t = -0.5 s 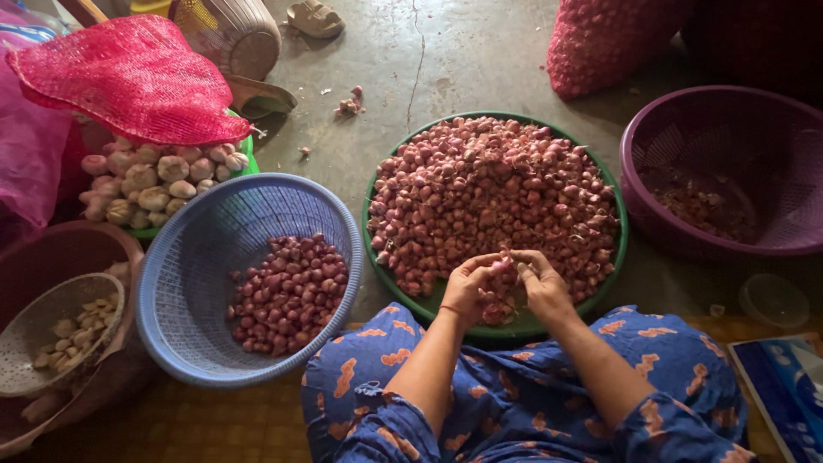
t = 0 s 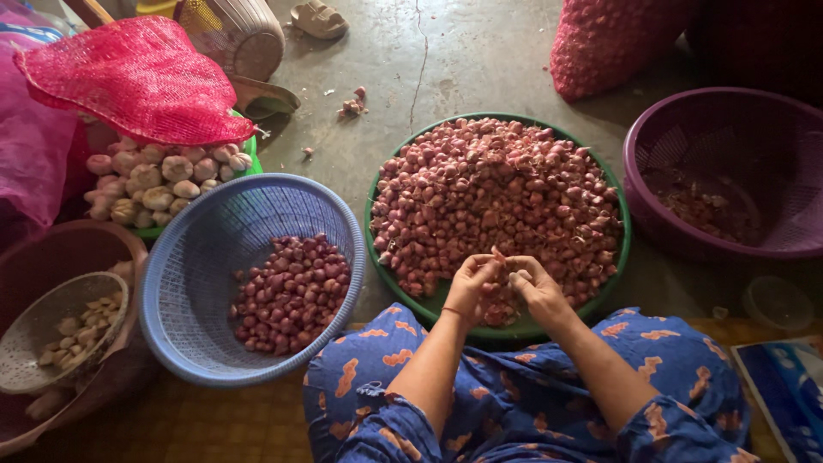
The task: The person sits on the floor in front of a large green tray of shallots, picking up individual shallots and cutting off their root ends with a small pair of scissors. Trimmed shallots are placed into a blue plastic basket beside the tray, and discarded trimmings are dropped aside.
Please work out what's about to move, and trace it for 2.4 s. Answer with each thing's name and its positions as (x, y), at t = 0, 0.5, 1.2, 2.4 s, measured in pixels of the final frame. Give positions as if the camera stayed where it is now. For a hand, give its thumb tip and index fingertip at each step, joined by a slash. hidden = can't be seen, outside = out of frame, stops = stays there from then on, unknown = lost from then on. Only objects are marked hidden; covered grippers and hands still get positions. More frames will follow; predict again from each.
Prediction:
small scissors: (517, 275) (522, 277) (521, 277) (533, 250)
left hand: (495, 257)/(496, 251) (504, 268)/(497, 259) (506, 272)/(501, 266) (479, 255)/(470, 243)
right hand: (511, 273)/(502, 260) (519, 269)/(507, 257) (519, 272)/(510, 268) (516, 249)/(513, 237)

